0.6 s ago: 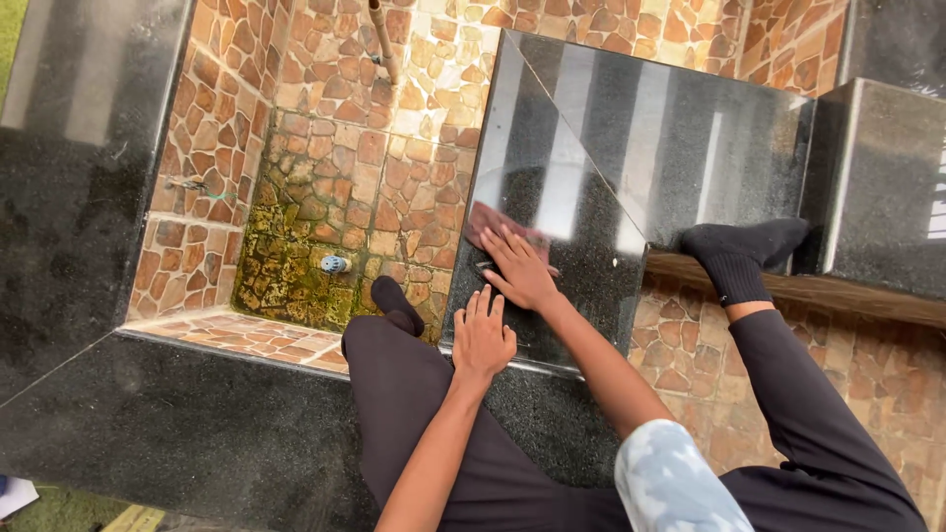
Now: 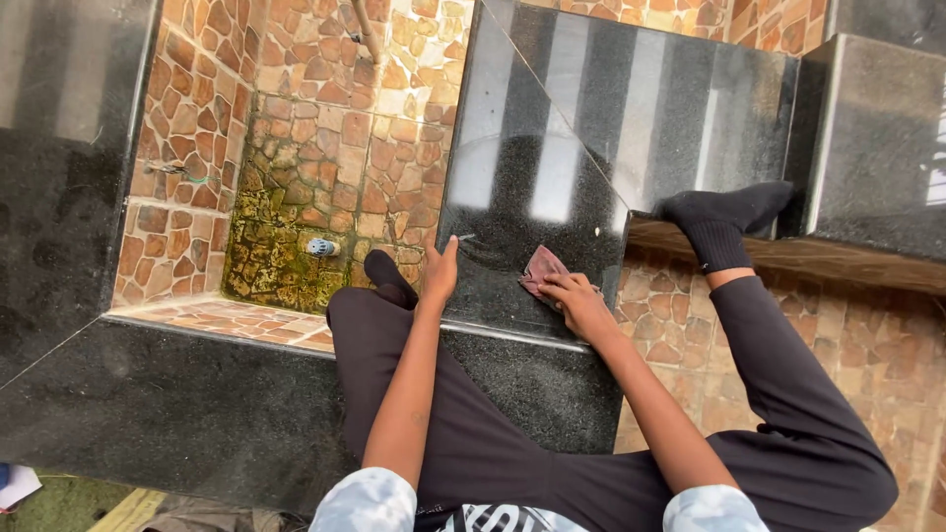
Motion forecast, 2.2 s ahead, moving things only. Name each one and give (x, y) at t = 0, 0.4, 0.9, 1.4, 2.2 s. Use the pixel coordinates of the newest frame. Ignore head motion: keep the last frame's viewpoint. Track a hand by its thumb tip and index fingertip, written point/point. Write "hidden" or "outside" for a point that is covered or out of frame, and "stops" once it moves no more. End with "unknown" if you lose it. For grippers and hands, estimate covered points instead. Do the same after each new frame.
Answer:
reddish-brown cloth: (544, 273) (481, 240) (473, 213) (476, 198) (481, 110)
left hand: (453, 237)/(427, 231) (439, 232)/(440, 238) (434, 220)/(445, 236) (449, 214)/(438, 211) (474, 218)/(449, 211)
right hand: (561, 303)/(541, 286) (480, 277)/(466, 248) (468, 255)/(456, 218) (477, 238)/(472, 202) (470, 149)/(478, 111)

